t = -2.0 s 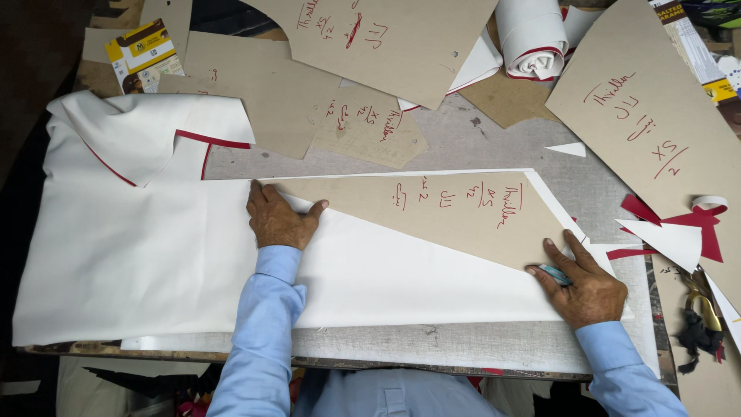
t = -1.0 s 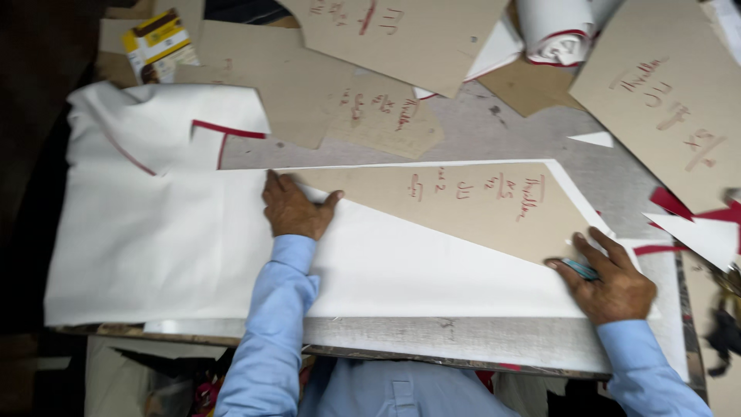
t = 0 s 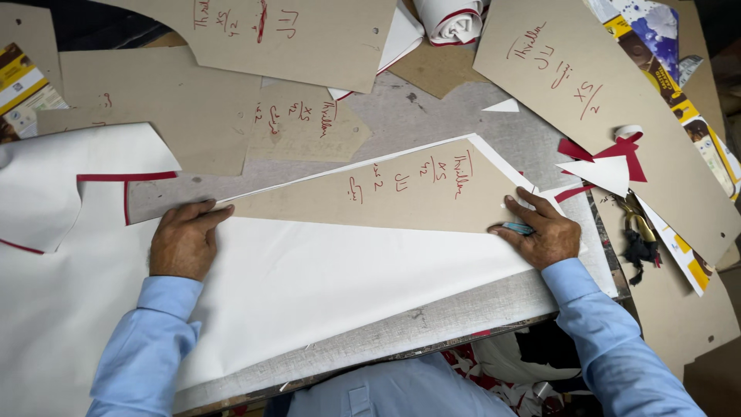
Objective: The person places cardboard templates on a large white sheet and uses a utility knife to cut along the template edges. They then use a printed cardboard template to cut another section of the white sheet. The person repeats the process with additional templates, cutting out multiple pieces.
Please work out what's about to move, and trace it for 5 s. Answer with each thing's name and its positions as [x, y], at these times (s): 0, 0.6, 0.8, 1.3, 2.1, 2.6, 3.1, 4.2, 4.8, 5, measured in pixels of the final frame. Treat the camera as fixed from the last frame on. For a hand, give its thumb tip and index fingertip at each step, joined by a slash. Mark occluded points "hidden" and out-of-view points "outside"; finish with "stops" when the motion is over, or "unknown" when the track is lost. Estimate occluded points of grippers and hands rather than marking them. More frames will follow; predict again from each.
teal utility knife: [518, 228] [589, 215] [583, 197] [586, 196] [544, 212] [597, 197] [587, 200] [556, 194] [551, 198] [557, 193]
left hand: [210, 224]/[228, 210] [219, 220]/[232, 210] [219, 221]/[232, 211] [222, 219]/[235, 210] [224, 221]/[236, 212] [223, 219]/[237, 210] [223, 218]/[237, 210] [225, 217]/[239, 207] [233, 204]/[255, 197] [259, 209]/[258, 207]
right hand: [493, 232]/[510, 201] [559, 171]/[541, 192] [554, 160]/[535, 191] [555, 158]/[537, 189] [520, 232]/[528, 194] [565, 176]/[550, 182] [556, 180]/[540, 191] [520, 210]/[528, 193] [516, 214]/[526, 195] [530, 206]/[539, 191]

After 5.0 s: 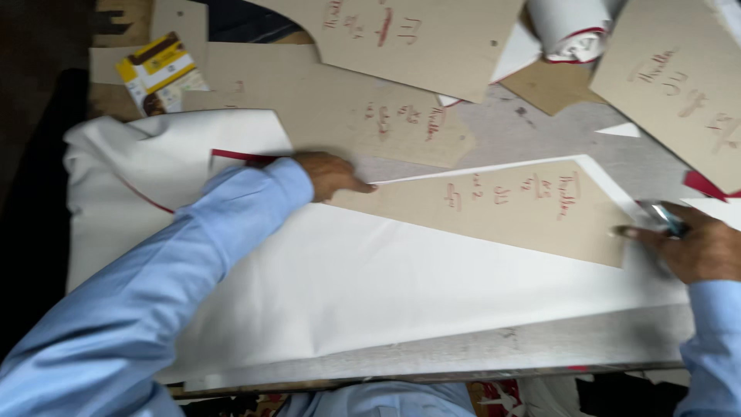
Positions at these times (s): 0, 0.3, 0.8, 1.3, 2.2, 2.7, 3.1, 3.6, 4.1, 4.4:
teal utility knife: [665, 218] [405, 231] [243, 193] [255, 190] [394, 208] [474, 227] [638, 256] outside outside outside
left hand: [358, 193]/[353, 191] [365, 192]/[368, 181] [336, 196]/[371, 199] [320, 188]/[367, 198] [308, 193]/[357, 196] [465, 199]/[495, 205] [491, 201]/[509, 209] [486, 195]/[518, 209] [643, 283]/[653, 266] [638, 282]/[651, 268]
right hand: [630, 228]/[641, 214] [456, 249]/[447, 235] [299, 216]/[291, 204] [301, 219]/[290, 201] [409, 243]/[398, 221] [428, 247]/[420, 224] [543, 266]/[532, 248] [713, 304]/[703, 284] [664, 290]/[676, 271] [664, 289]/[673, 272]

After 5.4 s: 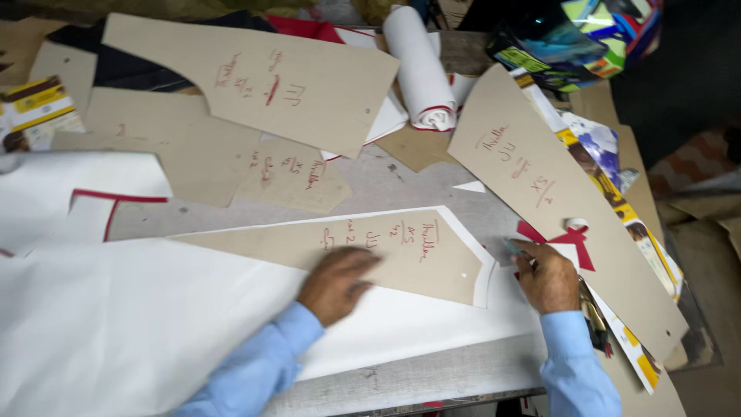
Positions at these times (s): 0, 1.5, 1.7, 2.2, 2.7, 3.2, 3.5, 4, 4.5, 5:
long tapered cardboard template: [365, 253] hidden [552, 205] stops
tapered white piece with red backing: hidden [386, 244] [378, 246] [381, 228] [385, 230] [264, 233] [319, 57] [333, 59] [349, 49] [360, 57]
thin white and red offcut strip: hidden hidden hidden hidden hidden [284, 154] [284, 154] [284, 154] [353, 163] [395, 122]
left hand: [370, 286]/[378, 259] [207, 256]/[192, 233] [199, 251]/[188, 235] [178, 253]/[176, 248] [180, 248]/[176, 242] [194, 268]/[175, 250] [196, 266]/[171, 253] [201, 231]/[181, 225] [316, 94]/[299, 53] [304, 85]/[312, 53]

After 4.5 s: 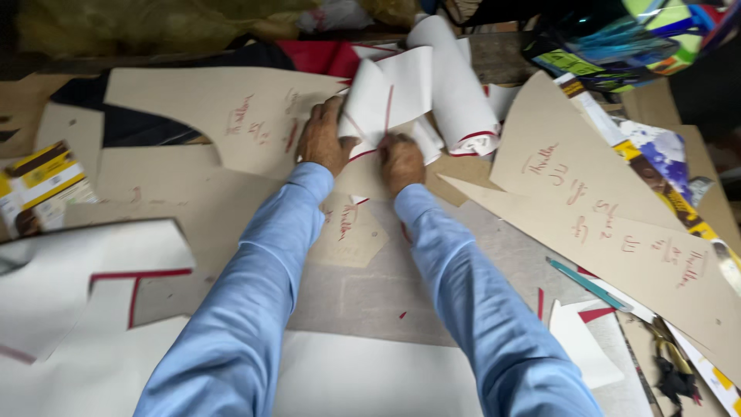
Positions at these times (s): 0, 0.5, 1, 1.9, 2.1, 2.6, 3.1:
tapered white piece with red backing: [388, 93] [397, 97] [378, 99] [359, 128] stops
thin white and red offcut strip: [404, 229] [467, 211] [435, 224] [438, 284] [438, 284] [438, 284] [453, 350]
smaller pointed cardboard template: [345, 232] [345, 232] [345, 232] [294, 242] [294, 242] [311, 317] outside
left hand: [354, 141]/[336, 102] [340, 129]/[346, 96] [383, 126]/[402, 99] [257, 398]/[256, 381] [280, 392]/[275, 373] [264, 382]/[286, 361] outside
right hand: [378, 152]/[382, 142] [465, 230]/[467, 228] [439, 222]/[437, 223] [340, 262]/[375, 232] [343, 259]/[376, 225] [358, 337]/[353, 331] outside

